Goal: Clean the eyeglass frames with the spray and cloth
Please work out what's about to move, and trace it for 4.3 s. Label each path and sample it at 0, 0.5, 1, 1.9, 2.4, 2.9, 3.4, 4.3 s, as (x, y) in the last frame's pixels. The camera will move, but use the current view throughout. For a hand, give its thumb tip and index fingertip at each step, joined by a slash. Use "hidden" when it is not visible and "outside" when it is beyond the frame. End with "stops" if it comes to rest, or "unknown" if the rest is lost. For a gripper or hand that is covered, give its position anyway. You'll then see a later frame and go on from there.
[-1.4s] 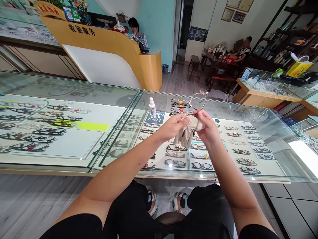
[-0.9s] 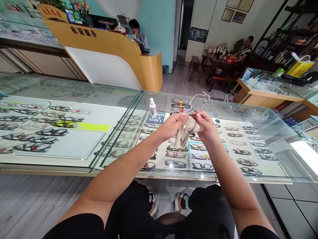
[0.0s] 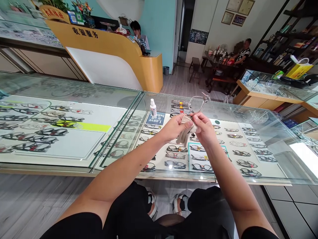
clear-framed eyeglasses: (194, 113) (204, 110) (206, 109) (199, 114) (191, 119) (192, 121) (189, 102) hidden
beige cleaning cloth: (184, 130) (182, 129) (164, 112) hidden hidden (151, 131) stops
left hand: (196, 123)/(193, 122) (186, 109)/(187, 121) (163, 91)/(161, 99) (166, 114)/(165, 114) (188, 130)/(192, 105) (190, 131)/(191, 111) (182, 111)/(173, 90) unknown
right hand: (194, 116)/(194, 118) (206, 111)/(203, 112) (209, 109)/(206, 111) (201, 115)/(202, 120) (195, 124)/(196, 129) (196, 125)/(197, 129) (199, 118)/(217, 96) unknown

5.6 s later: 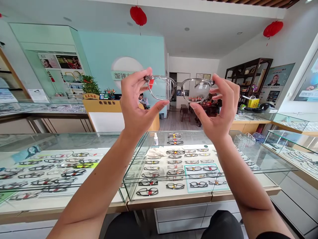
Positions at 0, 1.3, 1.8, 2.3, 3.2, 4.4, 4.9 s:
clear-framed eyeglasses: (179, 88) (177, 108) (176, 129) (175, 134) stops
left hand: (172, 115)/(146, 64) (172, 120)/(160, 100) (172, 133)/(166, 126) (172, 138)/(166, 131) (172, 138)/(166, 130) (172, 139)/(168, 131) (173, 139)/(169, 132)
right hand: (192, 104)/(208, 71) (187, 117)/(195, 101) (180, 133)/(185, 125) (179, 137)/(184, 130) (179, 138)/(183, 131) (180, 139)/(183, 133) (180, 138)/(184, 130)

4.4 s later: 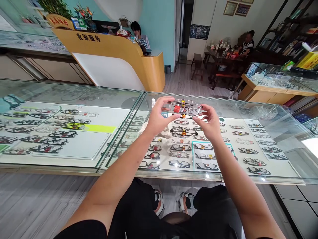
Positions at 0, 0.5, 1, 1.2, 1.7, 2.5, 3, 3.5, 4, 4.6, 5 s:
clear-framed eyeglasses: (186, 110) (190, 110) (192, 111) (198, 116) (199, 116) (198, 115) (198, 116) (200, 117) (193, 115) (181, 123) (180, 123)
left hand: (181, 116)/(175, 101) (183, 117)/(176, 102) (184, 118)/(181, 108) (184, 117)/(189, 120) (184, 120)/(193, 127) (184, 122)/(194, 128) (186, 124)/(193, 130) (186, 123)/(196, 134) (170, 102)/(170, 109) (164, 99)/(160, 115) (164, 100)/(160, 113)
right hand: (194, 117)/(201, 106) (196, 118)/(204, 102) (200, 115)/(206, 102) (199, 117)/(199, 106) (198, 121)/(193, 115) (200, 117)/(192, 113) (197, 121)/(192, 118) (198, 119)/(193, 118) (200, 114)/(198, 114) (185, 121)/(185, 122) (189, 114)/(185, 112)

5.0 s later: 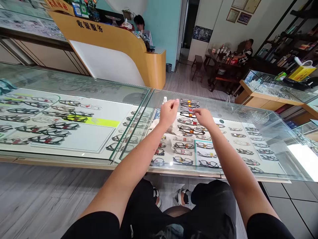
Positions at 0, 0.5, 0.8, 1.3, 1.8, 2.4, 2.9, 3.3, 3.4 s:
black-framed eyeglasses: (189, 115) (189, 115) (190, 115) (193, 106) (192, 111) (197, 113) (198, 113) (201, 115) (201, 115)
left hand: (179, 98)/(173, 111) (178, 99)/(174, 111) (179, 99)/(176, 111) (181, 103)/(183, 105) (194, 115)/(191, 117) (196, 116)/(191, 117) (193, 114)/(189, 115) (180, 105)/(178, 102) (180, 104)/(177, 102)
right hand: (196, 113)/(192, 112) (188, 110)/(189, 110) (190, 112)/(191, 112) (203, 107)/(197, 107) (200, 115)/(193, 112) (199, 113)/(197, 115) (201, 113)/(200, 116) (205, 116)/(207, 119) (205, 116)/(206, 119)

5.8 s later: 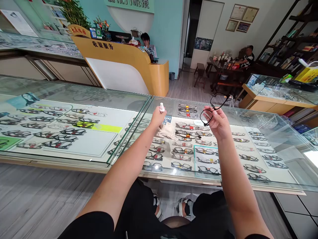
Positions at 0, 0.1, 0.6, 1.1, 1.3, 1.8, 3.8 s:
black-framed eyeglasses: (213, 110) (212, 109) (209, 110) (199, 114) (193, 118) (187, 121) (201, 113)
small white spray bottle: hidden (161, 110) (164, 107) (165, 111) (171, 114) (178, 120) (160, 110)
right hand: (213, 112)/(213, 110) (212, 112)/(212, 111) (208, 112)/(210, 113) (200, 115)/(202, 118) (194, 119)/(195, 121) (189, 123)/(189, 125) (202, 112)/(203, 116)

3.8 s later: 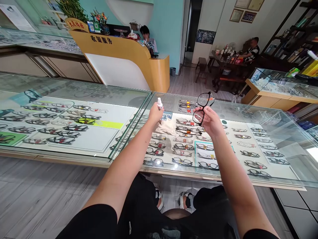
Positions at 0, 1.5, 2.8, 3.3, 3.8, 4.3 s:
beige cleaning cloth: (166, 127) (171, 121) (175, 115) (184, 133) (181, 133) (179, 125)
black-framed eyeglasses: (202, 108) (202, 108) (195, 115) stops
left hand: (163, 111)/(162, 106) (171, 119)/(169, 118) (171, 103)/(170, 107) (180, 123)/(182, 119) (185, 127)/(182, 126) (185, 116)/(180, 116)
right hand: (203, 108)/(204, 111) (204, 108)/(204, 112) (197, 119)/(196, 119) (196, 124)/(194, 123) (197, 123)/(194, 124) (197, 119)/(195, 122)

